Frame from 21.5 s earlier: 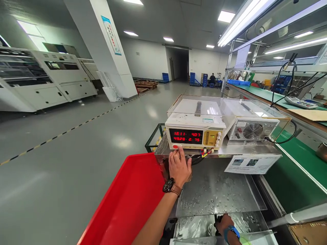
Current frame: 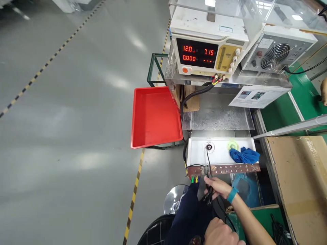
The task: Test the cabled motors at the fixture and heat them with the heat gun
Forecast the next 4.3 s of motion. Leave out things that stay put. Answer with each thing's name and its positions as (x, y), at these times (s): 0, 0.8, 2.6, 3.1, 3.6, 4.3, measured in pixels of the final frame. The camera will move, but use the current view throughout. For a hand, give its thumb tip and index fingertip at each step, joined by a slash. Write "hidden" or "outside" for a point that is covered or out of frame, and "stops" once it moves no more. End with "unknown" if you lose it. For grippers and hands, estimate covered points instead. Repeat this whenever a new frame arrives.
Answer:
right hand: (205, 175)/(207, 182) (206, 179)/(204, 183) (210, 154)/(208, 147) stops

